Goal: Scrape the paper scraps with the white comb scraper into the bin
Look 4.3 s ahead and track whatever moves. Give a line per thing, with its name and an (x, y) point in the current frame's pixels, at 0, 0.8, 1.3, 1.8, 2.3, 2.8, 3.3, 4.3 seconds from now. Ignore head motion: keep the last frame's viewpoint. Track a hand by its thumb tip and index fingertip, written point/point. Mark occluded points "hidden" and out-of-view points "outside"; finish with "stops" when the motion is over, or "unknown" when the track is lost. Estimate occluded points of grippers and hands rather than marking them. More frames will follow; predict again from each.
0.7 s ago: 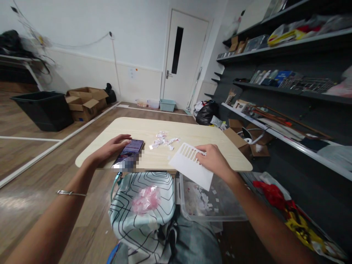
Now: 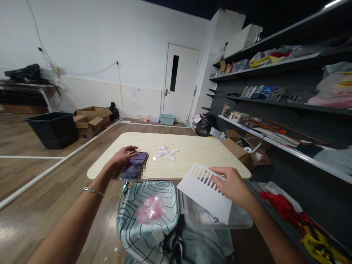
white comb scraper: (206, 191) (205, 160) (202, 160) stops
right hand: (211, 176)/(201, 175) (205, 154)/(209, 151) (202, 157)/(205, 154) stops

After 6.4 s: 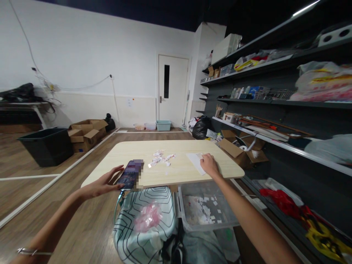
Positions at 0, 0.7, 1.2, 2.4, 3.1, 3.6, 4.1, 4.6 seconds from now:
left hand: (122, 182)/(126, 166) (128, 188)/(130, 172) (127, 190)/(127, 178) (125, 194)/(126, 181) (123, 167)/(123, 164) (128, 165)/(128, 163) (129, 171)/(129, 164) (130, 175)/(129, 164)

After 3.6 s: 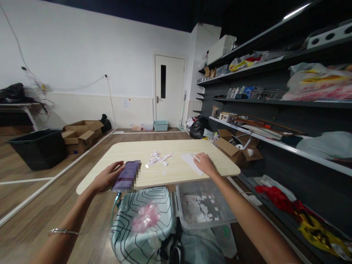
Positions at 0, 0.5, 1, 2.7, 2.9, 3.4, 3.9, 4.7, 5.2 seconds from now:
white comb scraper: (193, 163) (192, 164) hidden (194, 165) (196, 169) (186, 161) (180, 168) (178, 159) (182, 163)
small white paper scrap: (165, 164) (165, 164) (165, 164) (165, 164) (165, 164) (165, 164) (165, 164) (166, 164) (175, 169)
left hand: (125, 165)/(125, 163) (126, 171)/(126, 164) (128, 176)/(127, 164) unknown

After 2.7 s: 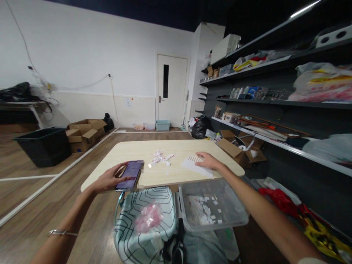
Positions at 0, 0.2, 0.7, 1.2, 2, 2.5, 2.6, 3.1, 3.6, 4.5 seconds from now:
white comb scraper: (197, 166) (199, 169) (190, 162) (184, 169) (182, 159) (186, 164) (187, 163) (188, 166) (201, 174) (201, 174)
small white paper scrap: (168, 164) (168, 164) (168, 164) (168, 164) (168, 164) (177, 169) (178, 169) (180, 170) (191, 181) (192, 181)
right hand: (193, 159)/(193, 155) (191, 158)/(192, 155) (185, 159)/(184, 158) (190, 170)/(179, 173) (187, 160)/(178, 161) (192, 165)/(186, 165) (195, 165)/(188, 166) (199, 168)/(186, 169) (216, 174)/(200, 175) (214, 173)/(200, 175)

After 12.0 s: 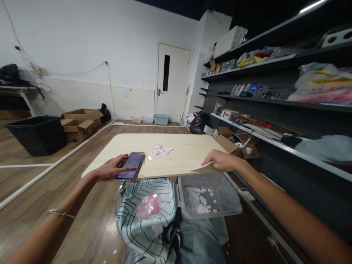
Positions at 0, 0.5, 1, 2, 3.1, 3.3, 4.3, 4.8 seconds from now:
white comb scraper: (202, 166) (206, 166) (197, 166) (180, 166) (178, 162) (176, 166) (201, 165) (201, 165)

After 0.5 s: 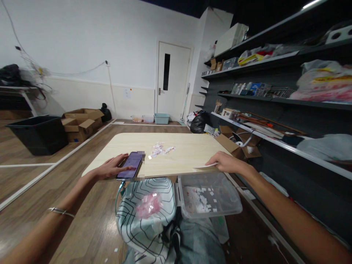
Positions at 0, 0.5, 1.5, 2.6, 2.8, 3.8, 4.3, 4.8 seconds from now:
white comb scraper: (206, 166) (197, 166) (180, 165) (178, 161) (176, 166) (202, 164) stops

